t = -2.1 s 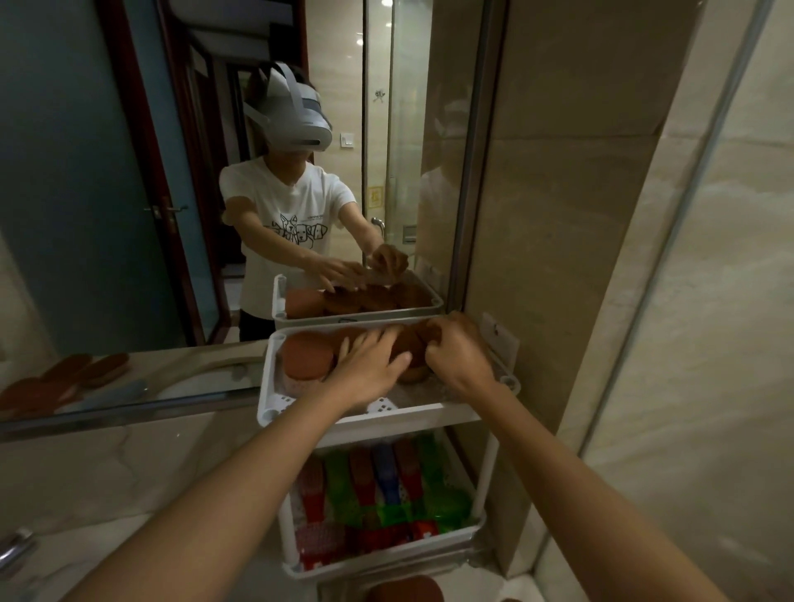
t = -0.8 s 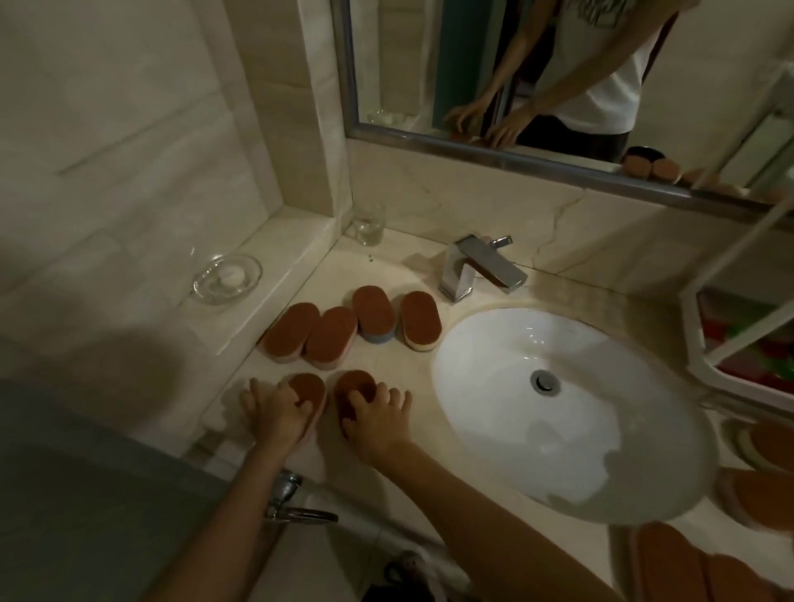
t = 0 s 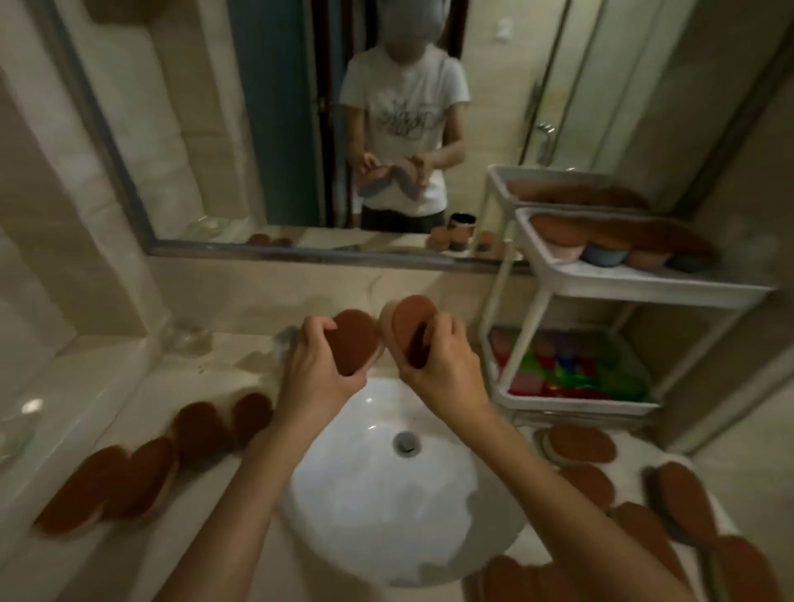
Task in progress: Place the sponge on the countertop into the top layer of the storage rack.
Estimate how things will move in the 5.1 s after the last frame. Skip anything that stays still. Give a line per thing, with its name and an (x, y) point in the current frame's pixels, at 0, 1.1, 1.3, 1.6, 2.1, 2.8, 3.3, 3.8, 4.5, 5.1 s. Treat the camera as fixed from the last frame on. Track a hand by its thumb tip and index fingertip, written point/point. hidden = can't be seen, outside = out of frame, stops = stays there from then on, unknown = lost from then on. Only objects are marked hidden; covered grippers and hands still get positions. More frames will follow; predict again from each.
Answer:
pink sponge with brown top: (352, 341) (650, 264) (646, 262) (624, 261) stops
oval sponge with brown top: (412, 329) (701, 264) (699, 264) (715, 268) stops
pink sponge with brown top: (506, 581) hidden hidden hidden outside (519, 589) (560, 347) (599, 186) (579, 204) (580, 213)
blue sponge with brown top: (555, 586) hidden hidden hidden outside outside (631, 374) (667, 198) (626, 207) (620, 212)
left hand: (374, 364)/(334, 325) (656, 265)/(646, 250) (656, 267)/(645, 252) (669, 278)/(668, 256) (524, 574)/(499, 532) (509, 577)/(482, 533) (546, 332)/(515, 301) (579, 158)/(548, 162) (563, 194)/(547, 191) (562, 195)/(560, 184)
right hand: (403, 362)/(427, 328) (723, 267)/(711, 262) (717, 258)/(709, 267) (696, 299)/(683, 277) (586, 595)/(580, 554) outside/(582, 571) (606, 362)/(654, 348) (660, 185)/(663, 195) (626, 192)/(627, 194) (618, 199)/(615, 191)

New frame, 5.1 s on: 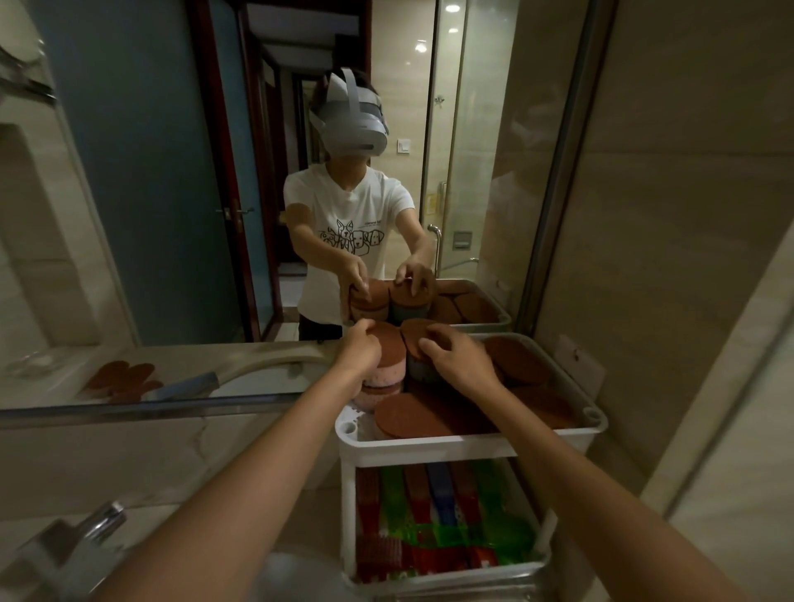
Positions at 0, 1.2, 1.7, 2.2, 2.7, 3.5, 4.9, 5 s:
blue sponge with brown top: (424, 349) (433, 362) stops
pink sponge with brown top: hidden outside outside (456, 562) (455, 331) (439, 312) (519, 338) (528, 351)
yellow sponge with brown top: hidden outside outside (526, 596) (535, 340) (484, 350) (488, 363) (488, 363)
left hand: (366, 333)/(372, 316) outside outside (467, 597)/(442, 588) (448, 304)/(420, 301) (423, 293)/(397, 295) (484, 347)/(480, 317) (489, 357)/(488, 330)
right hand: (421, 335)/(427, 321) outside outside (525, 597)/outside (544, 329)/(566, 324) (492, 322)/(497, 313) (525, 368)/(514, 333) (524, 390)/(514, 363)

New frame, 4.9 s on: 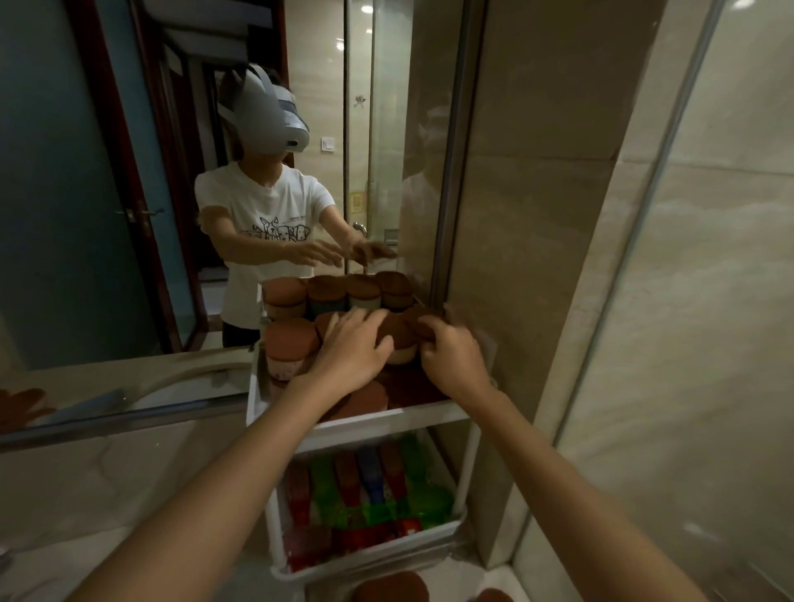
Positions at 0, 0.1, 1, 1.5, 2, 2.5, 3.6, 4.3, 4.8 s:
yellow sponge with brown top: (391, 590) (391, 590) outside (375, 601) (354, 356) (293, 322) (296, 325) (287, 320) (287, 320)
blue sponge with brown top: (493, 596) (493, 596) outside (453, 582) (425, 367) (355, 308) (344, 319) (343, 309) (343, 309)
left hand: (389, 332)/(387, 306) (390, 340)/(391, 316) outside/(381, 590) outside/(349, 587) (365, 382)/(318, 330) (311, 296)/(248, 283) (275, 311)/(259, 295) (345, 460)/(349, 446) outside
right hand: (427, 348)/(419, 318) (423, 367)/(416, 344) outside outside/(475, 579) (402, 384)/(441, 371) (331, 293)/(366, 286) (347, 304)/(341, 301) (413, 460)/(406, 445) outside

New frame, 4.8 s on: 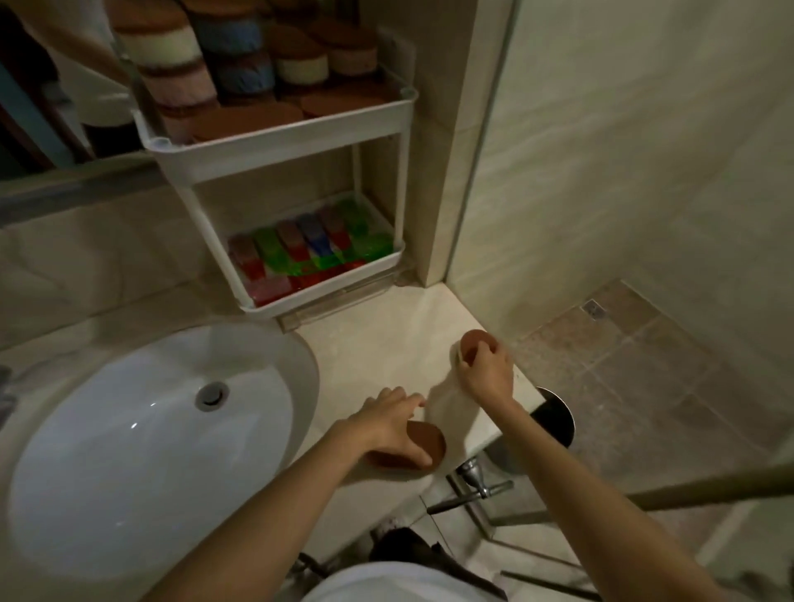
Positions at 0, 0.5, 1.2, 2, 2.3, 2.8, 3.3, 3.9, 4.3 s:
blue sponge with brown top: (411, 446) (381, 402) (298, 11) outside outside outside outside outside (343, 6)
yellow sponge with brown top: (478, 351) (439, 371) (370, 0) outside (284, 12) (293, 14) stops
left hand: (429, 460)/(421, 405) (384, 410)/(364, 379) (302, 7)/outside outside outside outside (309, 12)/outside outside outside
right hand: (461, 358)/(474, 355) (424, 380)/(444, 355) (348, 26)/outside outside outside outside outside (318, 6)/outside (33, 179)/(23, 168)

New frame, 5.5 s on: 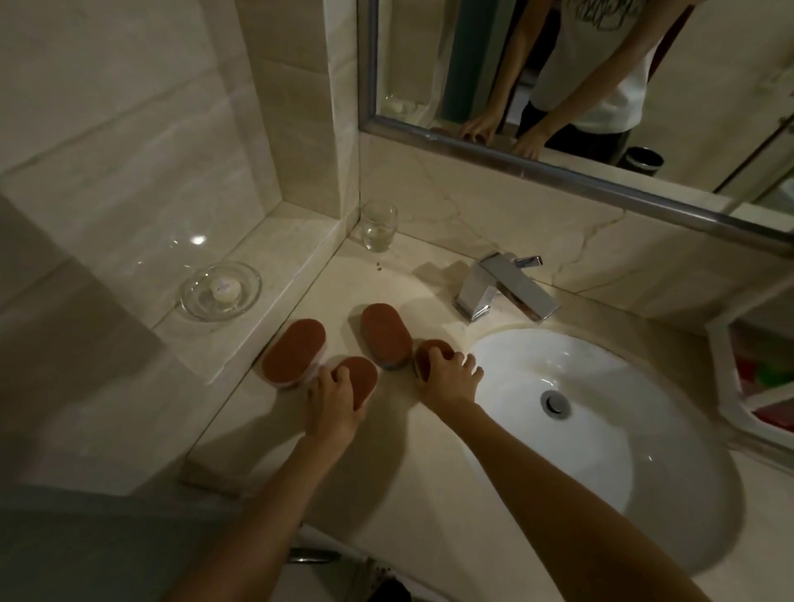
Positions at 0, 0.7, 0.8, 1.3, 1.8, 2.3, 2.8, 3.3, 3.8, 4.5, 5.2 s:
pink sponge with brown top: (351, 381) (761, 273) outside outside outside outside outside stops
yellow sponge with brown top: (433, 360) outside outside outside outside outside outside stops
pink sponge with brown top: (294, 351) (294, 351) (294, 351) (294, 351) (294, 351) (294, 351) (294, 351) (294, 351) (304, 344) (433, 280) outside
blue sponge with brown top: (386, 334) (386, 334) (386, 334) (386, 334) (386, 334) (386, 334) (386, 334) (386, 334) (383, 330) (498, 289) outside
left hand: (368, 391)/(341, 363) (670, 305)/(659, 242) (779, 299)/(790, 227) outside outside outside outside (418, 346)/(410, 332) (321, 365)/(299, 334) (446, 302)/(417, 247) outside
right hand: (418, 376)/(431, 354) (732, 329)/(776, 289) outside outside outside outside outside (485, 377)/(477, 335) (375, 365)/(380, 330) (507, 324)/(523, 291) outside

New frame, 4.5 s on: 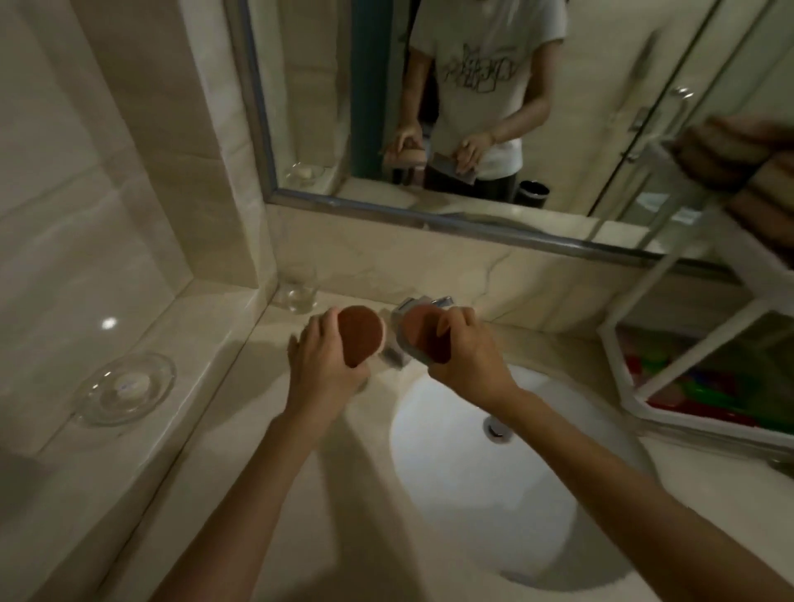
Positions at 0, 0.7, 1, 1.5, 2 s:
pink sponge with brown top: (357, 335) outside outside outside outside
blue sponge with brown top: (423, 330) outside outside outside outside
left hand: (373, 354)/(338, 305) outside outside outside outside
right hand: (433, 365)/(442, 331) outside outside outside outside

